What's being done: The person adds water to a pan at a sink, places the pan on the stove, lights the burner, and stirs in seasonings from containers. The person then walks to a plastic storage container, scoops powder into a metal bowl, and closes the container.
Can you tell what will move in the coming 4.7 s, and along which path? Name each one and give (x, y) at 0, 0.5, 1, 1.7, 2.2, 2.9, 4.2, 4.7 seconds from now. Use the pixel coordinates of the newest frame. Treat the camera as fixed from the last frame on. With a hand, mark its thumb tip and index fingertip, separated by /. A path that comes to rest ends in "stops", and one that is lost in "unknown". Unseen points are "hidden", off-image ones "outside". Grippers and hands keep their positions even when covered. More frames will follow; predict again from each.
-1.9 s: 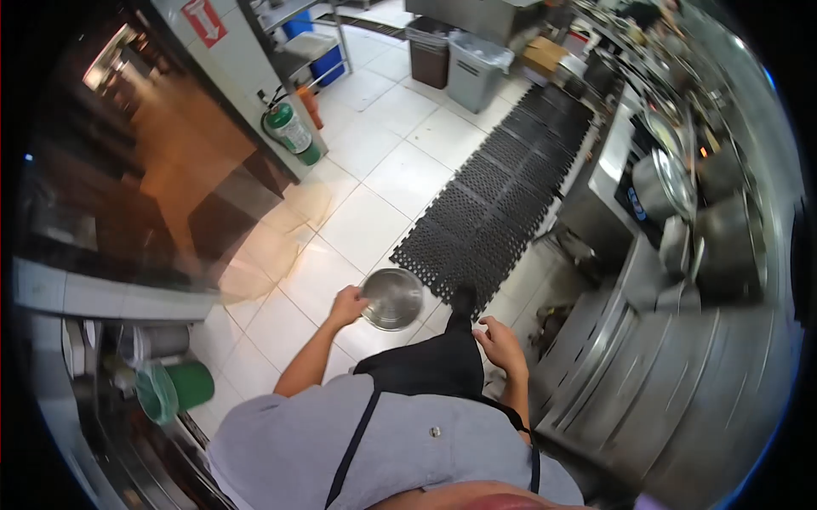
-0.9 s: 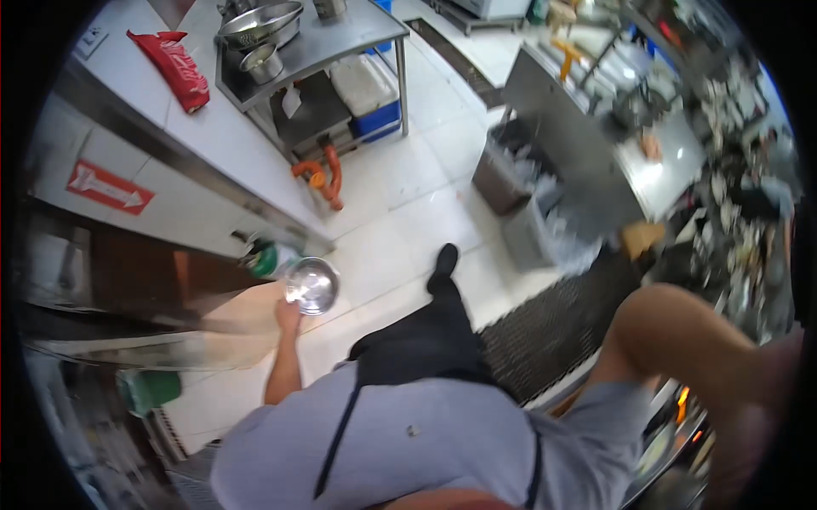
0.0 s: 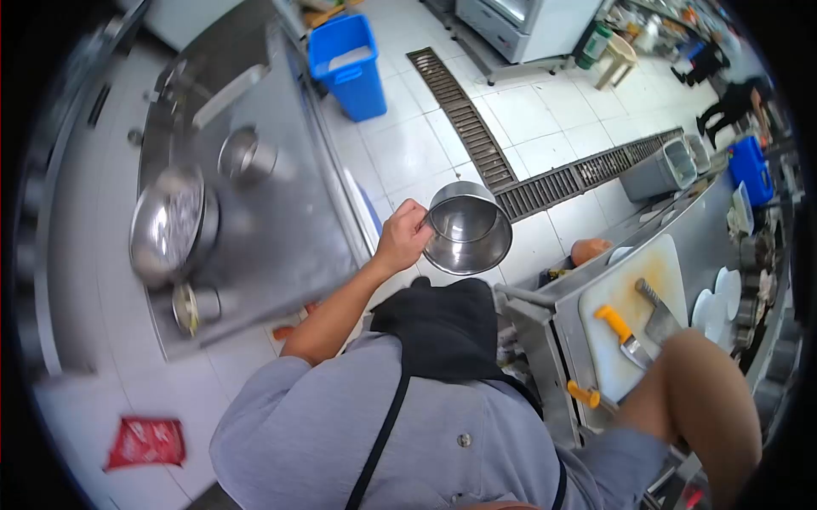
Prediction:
steel bowl: (467, 229) (566, 76) (627, 46) (665, 40) (696, 55) (722, 72) (727, 91) (720, 72)
left hand: (426, 228)/(425, 227) (547, 65)/(543, 66) (614, 36)/(610, 33) (660, 35)/(659, 35) (691, 46)/(690, 44) (719, 68)/(719, 67) (725, 86)/(724, 86) (723, 73)/(722, 72)

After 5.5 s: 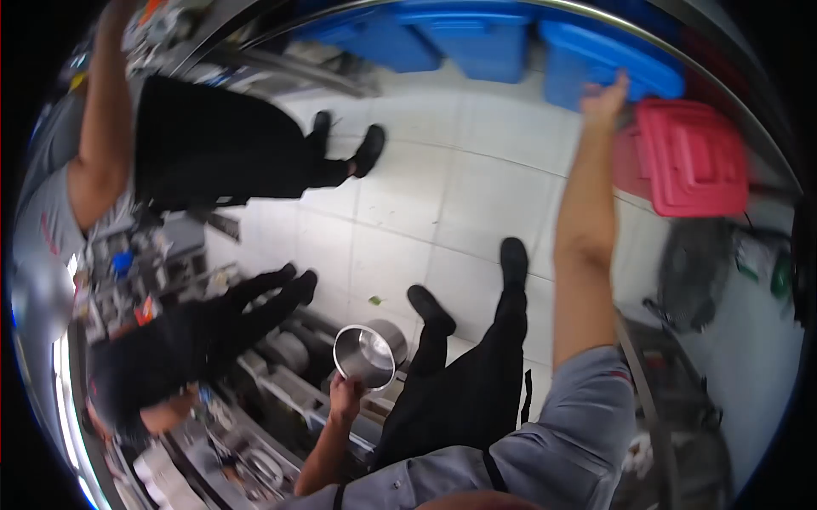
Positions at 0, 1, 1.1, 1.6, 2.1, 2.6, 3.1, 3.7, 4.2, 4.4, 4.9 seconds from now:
steel bowl: (368, 354) (368, 315) (362, 318) (352, 316) (367, 321) (362, 319) (363, 332) (361, 318) (362, 312) (362, 315) (368, 316)
blue plastic storage bin: (590, 76) (542, 251) stops
blue plastic bin lid: (613, 54) (556, 243) (557, 246) (581, 256) (658, 226) stops
metal scoop: hidden hidden hidden hidden (540, 227) (540, 227) (540, 223) (542, 225) (561, 202) (562, 183) (544, 188)
left hand: (360, 380)/(357, 369) (352, 341)/(350, 330) (347, 344)/(345, 332) (337, 341)/(335, 329) (348, 345)/(347, 332) (346, 341)/(344, 330) (353, 347)/(350, 336) (354, 336)/(350, 324) stops
right hand: (619, 68)/(611, 65) (615, 131)/(624, 130) (626, 127)/(640, 126) (591, 280)/(585, 236) (704, 212)/(708, 185) (558, 253)/(559, 244) (525, 238)/(530, 241) (538, 237)/(544, 242) (566, 202)/(567, 203) (561, 189)/(564, 189) (548, 198)/(549, 198)

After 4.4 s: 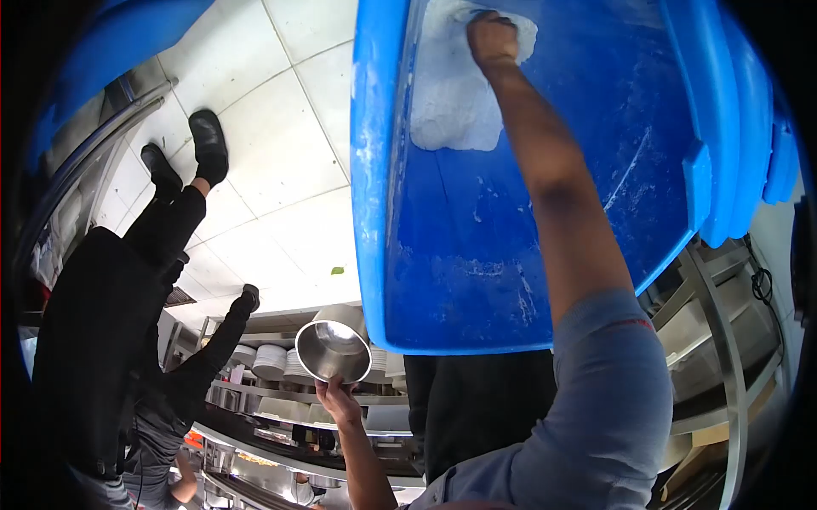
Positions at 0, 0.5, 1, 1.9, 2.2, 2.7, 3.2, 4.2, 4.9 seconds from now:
steel bowl: (333, 348) (340, 345) (341, 345) (335, 439) (323, 411) (326, 346) (354, 325) (345, 327) (334, 411)
metal scoop: (483, 23) (458, 41) (437, 87) (392, 457) outside (498, 147) (467, 95) (437, 138) (455, 325)
left hand: (338, 376)/(326, 367) (342, 374)/(332, 365) (341, 374)/(332, 363) (319, 442)/(311, 436) (309, 413)/(306, 415) (318, 375)/(313, 381) (347, 354)/(343, 354) (336, 357)/(331, 356) (323, 423)/(321, 417)
right hand: (486, 32)/(489, 29) (473, 53)/(473, 51) (446, 96)/(448, 99) (466, 506)/(469, 473) outside (537, 143)/(537, 130) (480, 91)/(482, 87) (461, 104)/(439, 100) (534, 332)/(495, 293)

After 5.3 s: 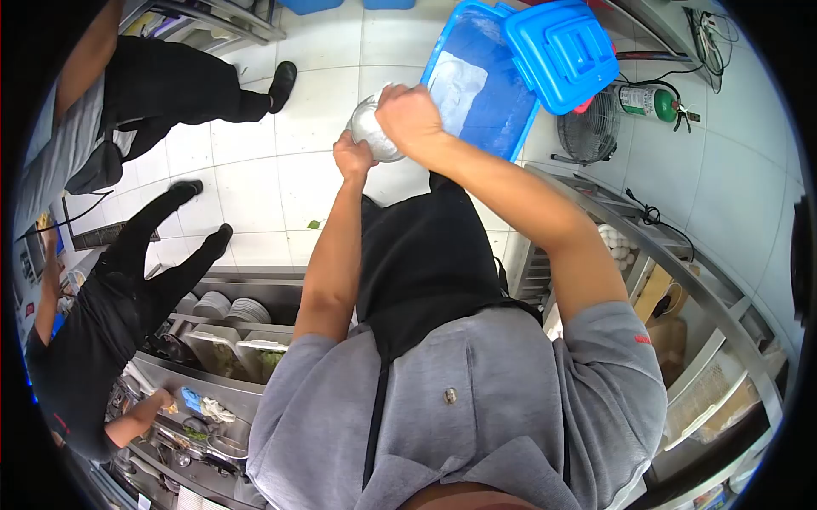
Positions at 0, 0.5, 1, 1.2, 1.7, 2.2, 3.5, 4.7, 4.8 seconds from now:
steel bowl: (378, 127) (371, 146) (363, 182) (366, 173) (380, 133) (393, 123) (342, 207) (307, 229) (303, 222)
blue plastic bin lid: (562, 54) (562, 54) (562, 54) (562, 54) (562, 54) (562, 54) (506, 73) outside outside
metal scoop: (380, 112) (467, 112) (426, 119) (434, 122) (437, 102) (484, 102) hidden hidden hidden
left hand: (362, 143)/(363, 141) (356, 165)/(354, 160) (359, 195)/(353, 190) (362, 189)/(356, 184) (364, 157)/(363, 156) (373, 146)/(373, 143) (331, 235)/(329, 235) (302, 254)/(298, 250) (297, 247)/(294, 241)
right hand: (402, 109)/(402, 103) (482, 109)/(483, 107) (440, 115)/(437, 111) (454, 114)/(445, 108) (469, 88)/(457, 78) (505, 106)/(506, 103) (525, 68)/(529, 63) (559, 76)/(567, 75) (576, 82)/(584, 82)

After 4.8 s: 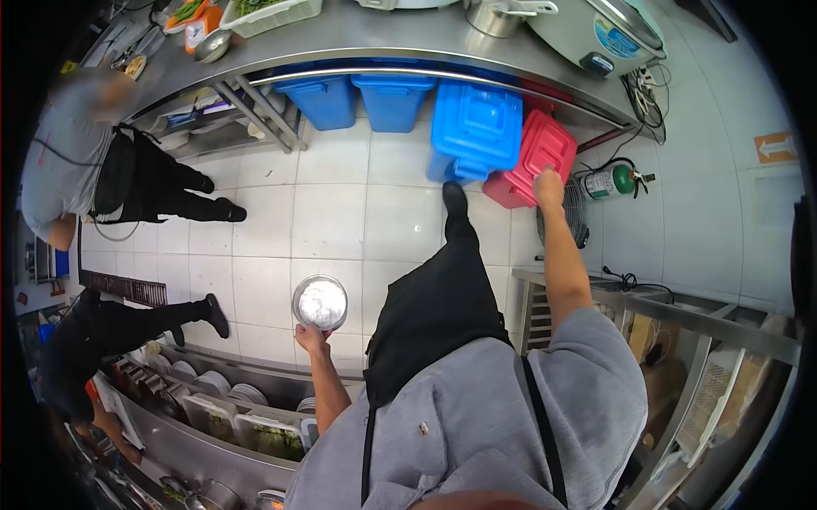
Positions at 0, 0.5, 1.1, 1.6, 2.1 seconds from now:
steel bowl: (319, 303) (262, 276) (167, 295) (126, 264) (93, 266)
left hand: (312, 325)/(309, 319) (261, 298)/(256, 294) (172, 311)/(170, 309) (129, 275)/(128, 274) (95, 272)/(97, 275)
right hand: (534, 176)/(541, 175) (478, 202)/(478, 192) (207, 166)/(212, 159) (192, 160)/(197, 157) (122, 176)/(125, 173)

